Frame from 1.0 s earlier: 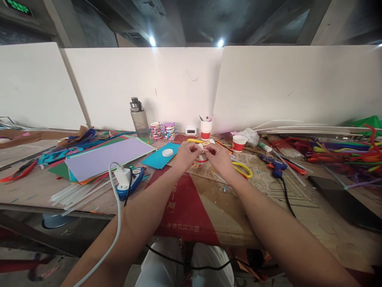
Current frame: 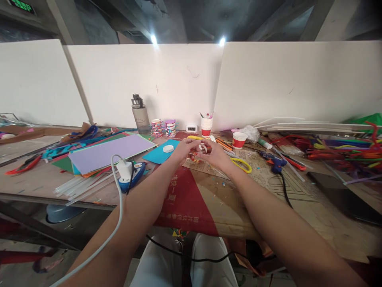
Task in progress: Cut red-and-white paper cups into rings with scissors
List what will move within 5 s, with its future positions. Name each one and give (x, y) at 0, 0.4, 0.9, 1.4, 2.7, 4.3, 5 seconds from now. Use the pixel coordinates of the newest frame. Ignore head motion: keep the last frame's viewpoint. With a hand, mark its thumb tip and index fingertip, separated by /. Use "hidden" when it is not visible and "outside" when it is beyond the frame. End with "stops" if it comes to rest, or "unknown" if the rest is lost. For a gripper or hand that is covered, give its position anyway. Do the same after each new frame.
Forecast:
scissors with red and yellow handles: (239, 163) (239, 163) (239, 163) (239, 163) (239, 163) (222, 149) (221, 143)
wide red paper cup ring: (197, 157) (197, 157) (196, 154) (198, 154) (196, 147) (181, 131) (201, 140)
red-and-white paper cup bottom section: (203, 147) (204, 145) (190, 136) stops
narrow red paper cup ring: (194, 150) (185, 146) (182, 145) (181, 142) hidden hidden (177, 146)
left hand: (204, 141)/(200, 146) (186, 136)/(185, 138) (182, 138)/(180, 139) (184, 147)/(181, 140) (206, 140)/(201, 141) (186, 130)/(183, 131) (210, 140)/(208, 134)
right hand: (196, 156)/(196, 144) (201, 152)/(202, 149) (201, 159)/(199, 161) (203, 157)/(201, 159) (202, 150)/(200, 150) (221, 151)/(220, 146) (213, 143)/(216, 137)

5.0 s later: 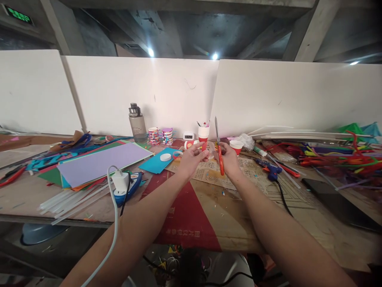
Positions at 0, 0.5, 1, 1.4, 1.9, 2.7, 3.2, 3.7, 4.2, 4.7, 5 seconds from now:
scissors with red and yellow handles: (220, 151) (212, 153) (208, 154) (204, 158) (203, 157) stops
wide red paper cup ring: (204, 151) (203, 157) (187, 145) (185, 142) (186, 143) (182, 141) (185, 141) (184, 140) stops
left hand: (210, 149)/(207, 143) (208, 154)/(205, 154) (196, 142)/(189, 144) (194, 141)/(187, 142) (194, 141)/(187, 142) (192, 138)/(182, 143) (194, 141)/(186, 143) (191, 142)/(186, 144) (189, 139)/(184, 141) (193, 142)/(186, 144) (190, 143)/(186, 143)
right hand: (213, 152)/(215, 146) (205, 160)/(208, 156) (200, 155)/(203, 155) (196, 160)/(199, 163) (195, 161)/(201, 165) (193, 161)/(199, 166) (195, 161)/(196, 162) (193, 162)/(199, 166) stops

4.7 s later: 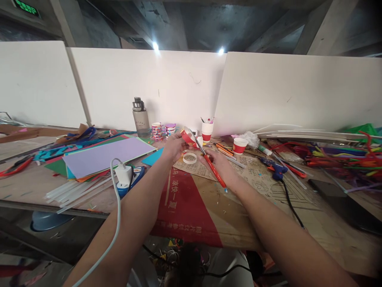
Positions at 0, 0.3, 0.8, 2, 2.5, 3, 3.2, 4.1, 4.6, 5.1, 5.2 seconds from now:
right hand: (197, 157)/(202, 162) (198, 157)/(204, 163) (198, 158)/(201, 162) (200, 158)/(201, 160) (200, 158)/(201, 162) (201, 158)/(200, 156) (202, 158)/(200, 155) (204, 159)/(202, 154) stops

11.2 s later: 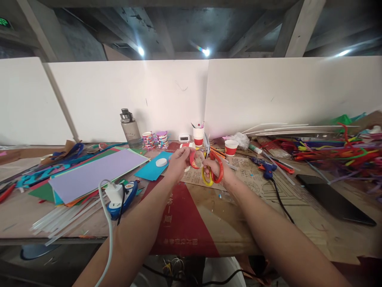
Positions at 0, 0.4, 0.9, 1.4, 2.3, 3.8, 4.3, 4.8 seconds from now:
scissors with red and yellow handles: hidden (205, 166) (213, 158) (220, 153) (219, 151) (200, 163) stops
wide red paper cup ring: (196, 159) (195, 164) (162, 147) (194, 162) (205, 183) (180, 151) stops
thin paper cup strip: hidden hidden (198, 186) (194, 188) (216, 176) (203, 219) stops
left hand: (195, 148)/(194, 152) (201, 158)/(197, 158) (173, 142)/(169, 146) (205, 160)/(196, 164) (216, 183)/(211, 182) (187, 145)/(181, 148) (186, 144)/(182, 149) (184, 142)/(179, 147)

